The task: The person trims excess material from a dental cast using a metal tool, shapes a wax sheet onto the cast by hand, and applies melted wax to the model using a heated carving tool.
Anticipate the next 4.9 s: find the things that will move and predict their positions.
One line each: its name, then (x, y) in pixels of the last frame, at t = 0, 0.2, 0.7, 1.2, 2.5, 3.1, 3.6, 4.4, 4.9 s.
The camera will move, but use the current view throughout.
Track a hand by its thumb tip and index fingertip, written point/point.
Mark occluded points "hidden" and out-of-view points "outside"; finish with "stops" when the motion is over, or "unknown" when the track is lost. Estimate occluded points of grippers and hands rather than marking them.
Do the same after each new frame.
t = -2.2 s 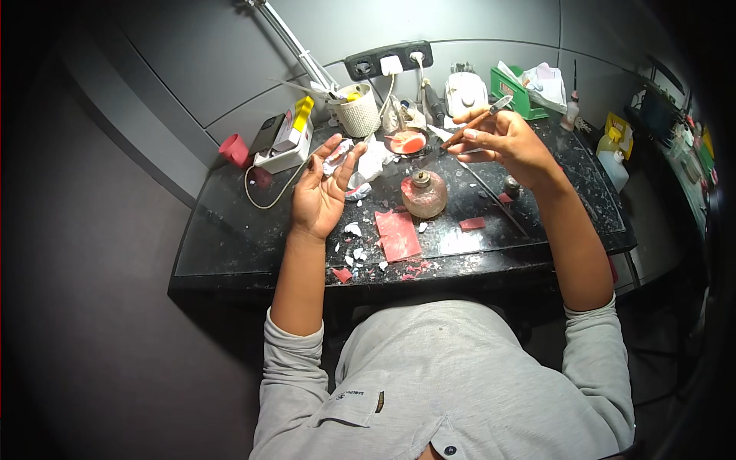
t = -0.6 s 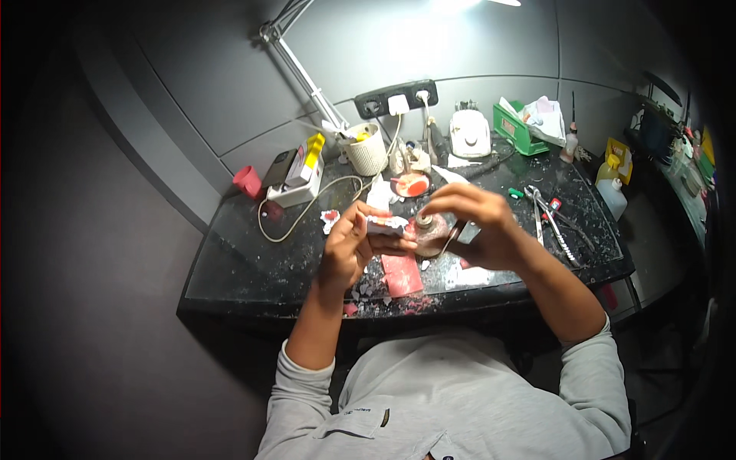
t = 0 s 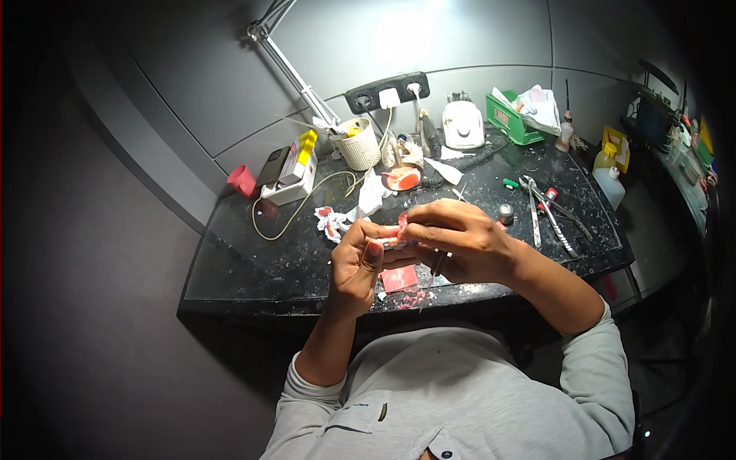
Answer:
white dental cast with pink wax: (390, 243) (390, 241) (384, 248) (382, 251) (331, 167) (341, 172) (340, 170) (334, 181) (335, 181)
wax knife with wooden handle: (440, 262) (435, 264) (421, 290) (418, 290) (466, 133) (472, 142) (475, 131) (464, 133) (449, 147)
left hand: (372, 238)/(390, 229) (371, 241)/(382, 228) (363, 251)/(366, 247) (366, 260)/(367, 236) (317, 164)/(328, 151) (334, 170)/(341, 158) (333, 168)/(342, 155) (343, 176)/(338, 165) (343, 177)/(338, 166)
right hand: (418, 246)/(412, 232) (415, 251)/(406, 231) (420, 265)/(407, 248) (417, 265)/(405, 244) (466, 132)/(464, 122) (470, 143)/(471, 129) (478, 132)/(479, 116) (472, 126)/(471, 120) (455, 140)/(457, 133)

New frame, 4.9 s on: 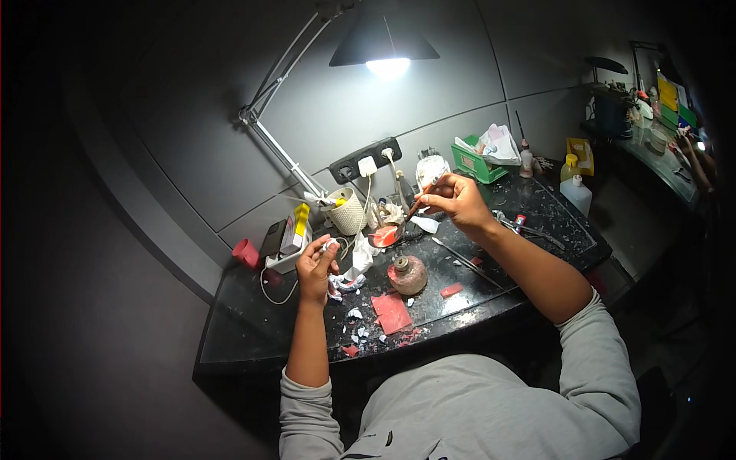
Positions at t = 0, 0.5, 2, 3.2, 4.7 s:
white dental cast with pink wax: (329, 246) (335, 246) (341, 250) (348, 255) (371, 298)
wax knife with wooden handle: (420, 201) (422, 205) (429, 204) (432, 201) (393, 249)
left hand: (335, 242)/(331, 233) (337, 245)/(333, 231) (347, 250)/(340, 233) (353, 254)/(348, 241) (375, 319)/(379, 282)
right hand: (424, 195)/(425, 188) (425, 198)/(423, 192) (429, 196)/(428, 191) (430, 195)/(430, 192) (399, 242)/(397, 228)

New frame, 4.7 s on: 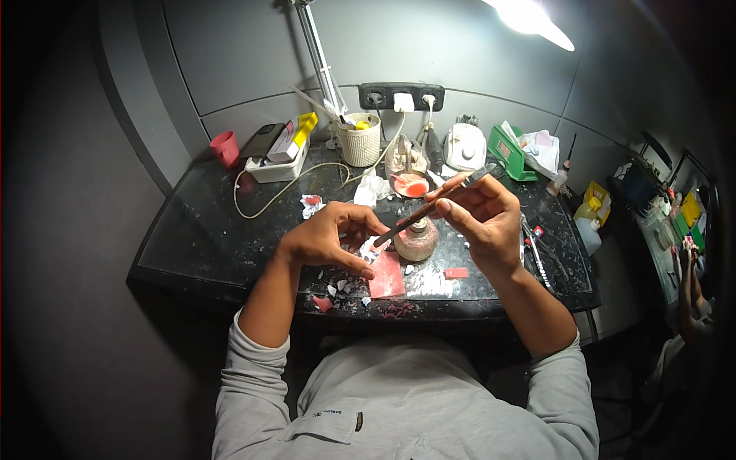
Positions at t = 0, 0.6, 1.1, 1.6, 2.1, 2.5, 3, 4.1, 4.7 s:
white dental cast with pink wax: (369, 250) (371, 247) (369, 245) (371, 223) (370, 215) (371, 215) (373, 212) (377, 222) (381, 228)
wax knife with wooden handle: (430, 207) (431, 208) (436, 209) (460, 191) (474, 168) (471, 169) (470, 179) (471, 183) (441, 193)
left hand: (367, 277)/(383, 234) (367, 275)/(383, 233) (366, 270)/(385, 228) (372, 257)/(380, 206) (372, 248)/(378, 194) (376, 248)/(379, 194) (376, 241)/(381, 192) (385, 247)/(384, 202) (387, 250)/(385, 206)
right hand: (442, 203)/(444, 186) (440, 210)/(443, 189) (445, 212)/(448, 189) (465, 186)/(469, 174) (475, 166)/(480, 157) (474, 167)/(479, 157) (470, 174)/(475, 164) (470, 178)/(476, 169) (437, 200)/(444, 181)

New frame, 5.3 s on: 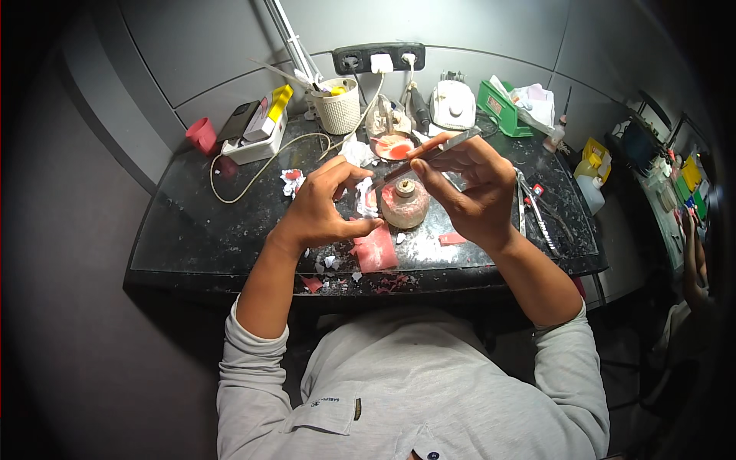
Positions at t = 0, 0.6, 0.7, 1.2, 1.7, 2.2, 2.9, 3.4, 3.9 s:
wax knife with wooden handle: (424, 158) (420, 168) (419, 167) (455, 126) (454, 128) (456, 141) (432, 160) stops
right hand: (418, 165)/(423, 143) (417, 176)/(422, 154) (416, 174)/(422, 153) (456, 126)/(462, 115) (453, 128)/(456, 119) (452, 139)/(459, 130) (422, 165)/(432, 147) (423, 161)/(435, 145) (424, 158)/(440, 139)

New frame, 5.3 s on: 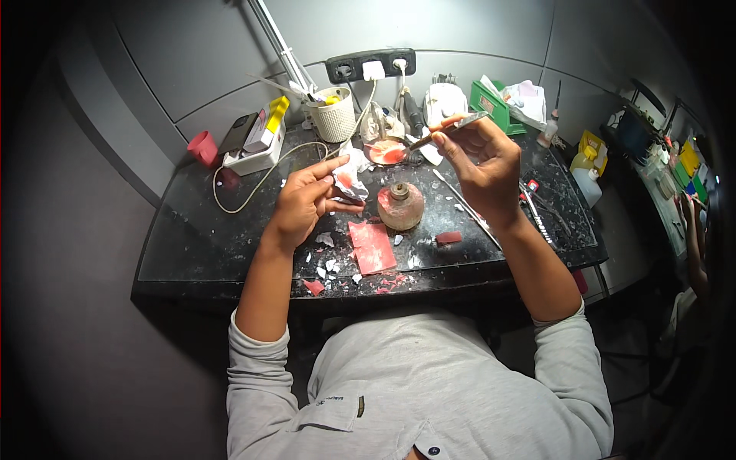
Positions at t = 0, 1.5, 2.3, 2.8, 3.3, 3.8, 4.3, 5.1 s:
white dental cast with pink wax: (348, 182) (374, 207) (372, 210) (371, 204) (372, 202) (374, 212) (377, 212) (371, 209)
wax knife with wooden handle: (443, 131) (429, 161) (428, 165) (453, 130) (449, 130) (455, 139) (428, 162) (443, 152)
left hand: (331, 172)/(350, 155) (358, 197)/(364, 187) (354, 194)/(363, 187) (354, 197)/(363, 185) (354, 197)/(359, 185) (358, 204)/(362, 193) (359, 206)/(362, 195) (353, 201)/(358, 190)
right hand: (440, 133)/(442, 125) (424, 169)/(430, 152) (429, 173)/(435, 158) (448, 129)/(453, 123) (447, 127)/(451, 121) (451, 134)/(456, 129) (427, 165)/(430, 150) (438, 153)/(444, 147)

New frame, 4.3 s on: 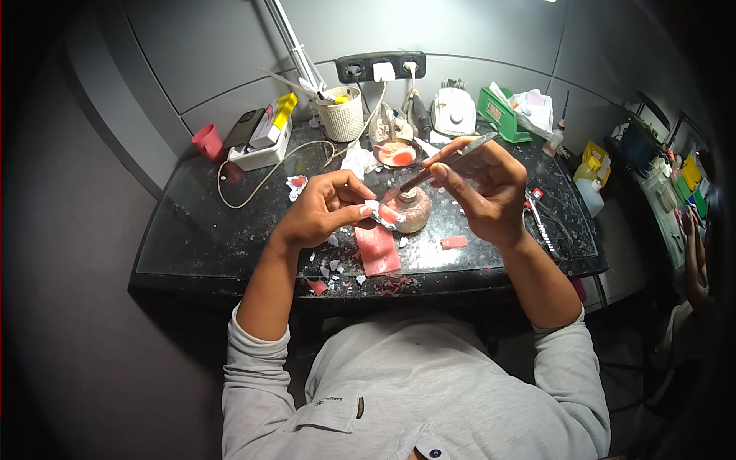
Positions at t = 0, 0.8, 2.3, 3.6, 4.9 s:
white dental cast with pink wax: (384, 214) (378, 210) (369, 211) (334, 180) (341, 175)
wax knife with wooden handle: (439, 167) (454, 157) (499, 133) (480, 156) (467, 146)
left hand: (366, 207)/(369, 196) (360, 202)/(366, 191) (363, 202)/(375, 194) (323, 168)/(330, 159) (327, 163)/(340, 153)
right hand: (438, 169)/(442, 155) (449, 158)/(456, 153) (506, 120)/(504, 120) (479, 140)/(483, 141) (483, 130)/(478, 131)

